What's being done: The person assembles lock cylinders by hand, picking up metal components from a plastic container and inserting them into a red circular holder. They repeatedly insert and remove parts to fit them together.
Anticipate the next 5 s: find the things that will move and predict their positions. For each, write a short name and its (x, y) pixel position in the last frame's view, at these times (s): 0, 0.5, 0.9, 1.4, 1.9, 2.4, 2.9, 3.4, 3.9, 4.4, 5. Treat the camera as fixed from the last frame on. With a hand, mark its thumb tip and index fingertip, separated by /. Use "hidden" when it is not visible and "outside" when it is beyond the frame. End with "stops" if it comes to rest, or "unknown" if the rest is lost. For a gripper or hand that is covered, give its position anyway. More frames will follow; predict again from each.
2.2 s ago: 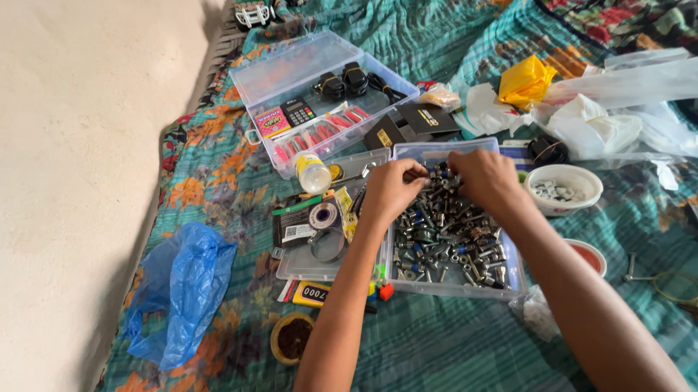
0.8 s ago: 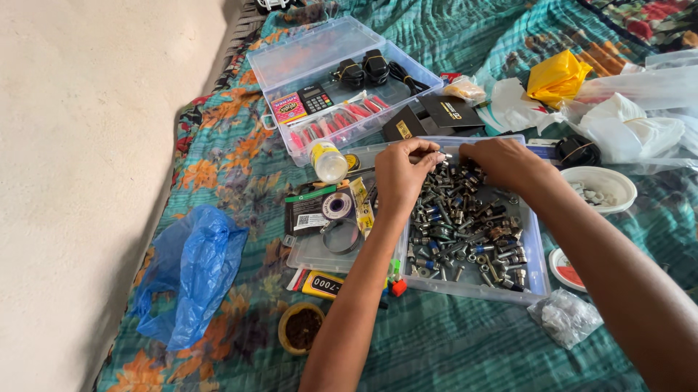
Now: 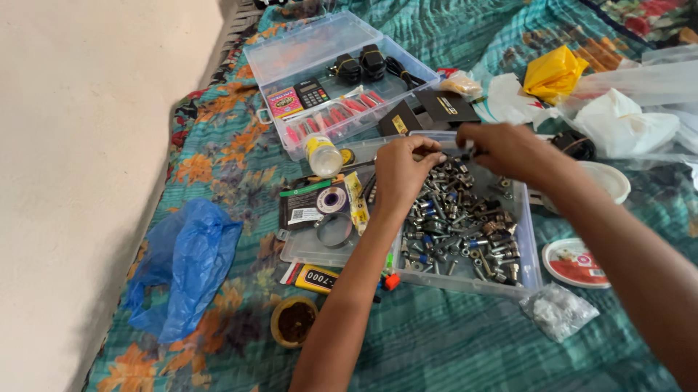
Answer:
bunch of metal cylinders: hidden hidden (593, 242) (586, 241) (582, 245) (582, 246) (573, 253) stops
left hand: (443, 155)/(437, 146) (564, 225)/(568, 215) (570, 232)/(568, 226) (568, 233)/(564, 225) (563, 233)/(569, 221) (572, 233)/(570, 222) (532, 196)/(526, 166) (429, 160)/(421, 153) (412, 154)/(406, 145) (432, 156)/(430, 138) (551, 227)/(554, 203)
right hand: (474, 164)/(463, 146) (603, 239)/(603, 214) (584, 246)/(590, 233) (582, 258)/(580, 227) (569, 257)/(575, 218) (568, 259)/(578, 235) (580, 241)/(586, 208) (473, 157)/(460, 157) (442, 152)/(434, 145) (452, 158)/(452, 147) (613, 241)/(606, 212)

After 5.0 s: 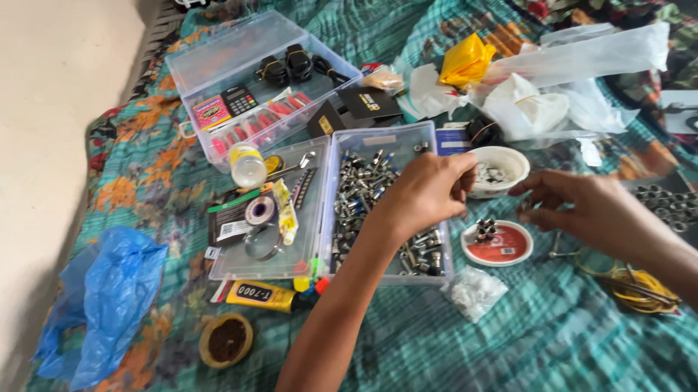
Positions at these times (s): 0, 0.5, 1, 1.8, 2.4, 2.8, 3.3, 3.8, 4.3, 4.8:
left hand: (463, 208)/(464, 186) (466, 211)/(491, 175) (467, 209)/(483, 189) (331, 163)/(326, 145) (345, 164)/(343, 147) (453, 214)/(463, 175) (471, 207)/(482, 190) (465, 214)/(475, 208) (467, 219)/(482, 201) (464, 214)/(473, 213)
right hand: (517, 216)/(512, 190) (501, 240)/(506, 206) (497, 241)/(490, 202) (372, 164)/(359, 156) (370, 154)/(366, 138) (503, 219)/(509, 200) (492, 252)/(502, 239) (490, 252)/(493, 204) (485, 251)/(490, 219) (483, 251)/(497, 225)

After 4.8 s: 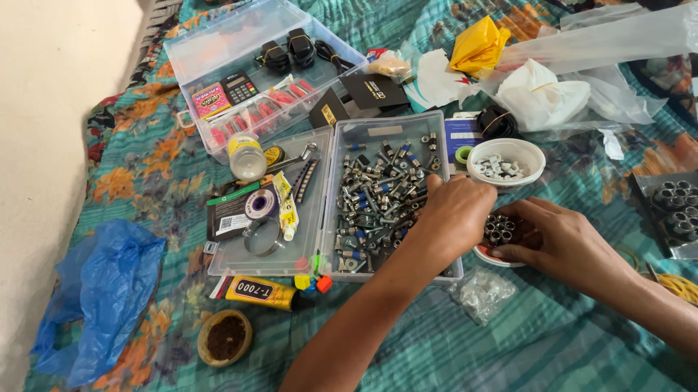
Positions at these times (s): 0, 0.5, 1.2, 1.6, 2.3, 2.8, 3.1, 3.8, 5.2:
yellow rubber band: hidden hidden hidden hidden hidden (578, 219) (541, 195) (571, 147) (527, 183)
left hand: (470, 213)/(480, 212) (479, 214)/(480, 213) (472, 217)/(483, 215) (470, 208)/(479, 209) (624, 238)/(622, 241) (581, 212)/(574, 205) (537, 191)/(533, 188) (497, 217)/(517, 197) (500, 221)/(523, 216)
right hand: (490, 252)/(505, 224) (495, 250)/(499, 218) (492, 248)/(496, 215) (498, 249)/(500, 208) (658, 245)/(654, 224) (648, 265)/(603, 227) (578, 242)/(545, 218) (625, 169)/(559, 134) (542, 225)/(538, 177)

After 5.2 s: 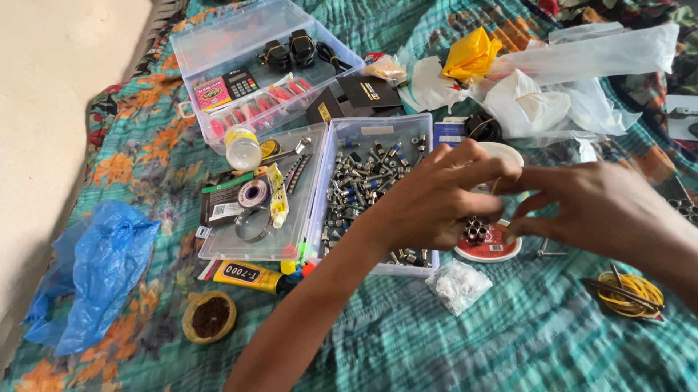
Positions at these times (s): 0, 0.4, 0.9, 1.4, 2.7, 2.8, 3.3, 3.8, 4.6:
yellow rubber band: (496, 187) (464, 220) (462, 232) (467, 235) hidden hidden hidden hidden hidden
left hand: (469, 221)/(488, 216) (436, 225)/(446, 230) (438, 215)/(438, 222) (424, 232)/(445, 234) (458, 218)/(464, 222) (452, 222)/(462, 225) (460, 232)/(462, 226) (450, 226)/(455, 221) (449, 228)/(456, 223)
right hand: (510, 227)/(510, 184) (482, 244)/(468, 202) (472, 241)/(463, 212) (468, 245)/(466, 213) (471, 243)/(477, 222) (475, 238)/(479, 223) (468, 243)/(477, 224) (463, 238)/(483, 220) (468, 243)/(475, 220)

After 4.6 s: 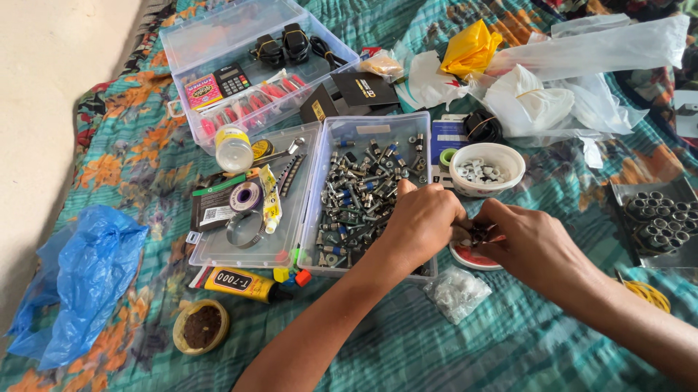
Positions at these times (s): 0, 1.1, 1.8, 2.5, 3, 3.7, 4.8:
bunch of metal cylinders: (478, 234) (474, 232) (470, 233) (480, 241) (478, 243) (483, 241) (487, 246)
left hand: (455, 229)/(462, 224) (456, 231)/(465, 223) (454, 220)/(468, 211) (478, 243)/(481, 231) (472, 233)/(475, 233) (490, 240)/(481, 236) (482, 237)/(476, 241)
right hand: (474, 244)/(481, 220) (497, 225)/(497, 223) (478, 230)/(483, 224) (481, 236)/(488, 239) (508, 229)/(505, 217) (489, 237)/(495, 232) (494, 245)/(501, 254)

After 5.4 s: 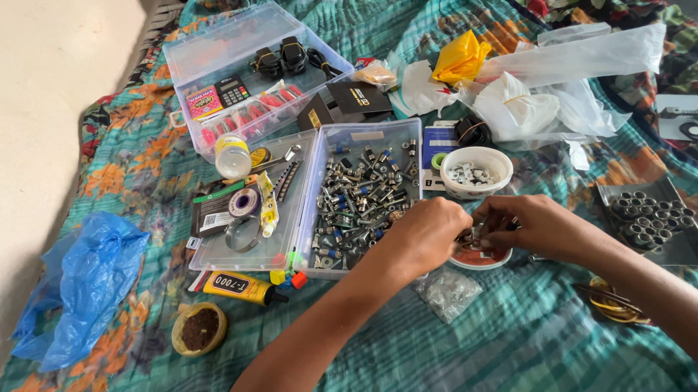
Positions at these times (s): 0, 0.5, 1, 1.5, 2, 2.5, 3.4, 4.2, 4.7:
small metal cylinder: hidden hidden hidden hidden (477, 202) (463, 210) hidden hidden hidden
left hand: (458, 240)/(460, 232) (460, 228)/(457, 224) (469, 232)/(461, 233) (459, 234)/(473, 209) (478, 215)/(479, 196) (466, 219)/(466, 203) (477, 232)/(472, 223) (478, 238)/(475, 236) (485, 244)/(478, 241)
right hand: (483, 238)/(473, 219) (500, 238)/(473, 232) (486, 253)/(477, 240) (504, 199)/(486, 190) (473, 216)/(496, 181) (497, 243)/(480, 235) (497, 246)/(484, 236) (495, 248)/(488, 237) (500, 251)/(492, 238)

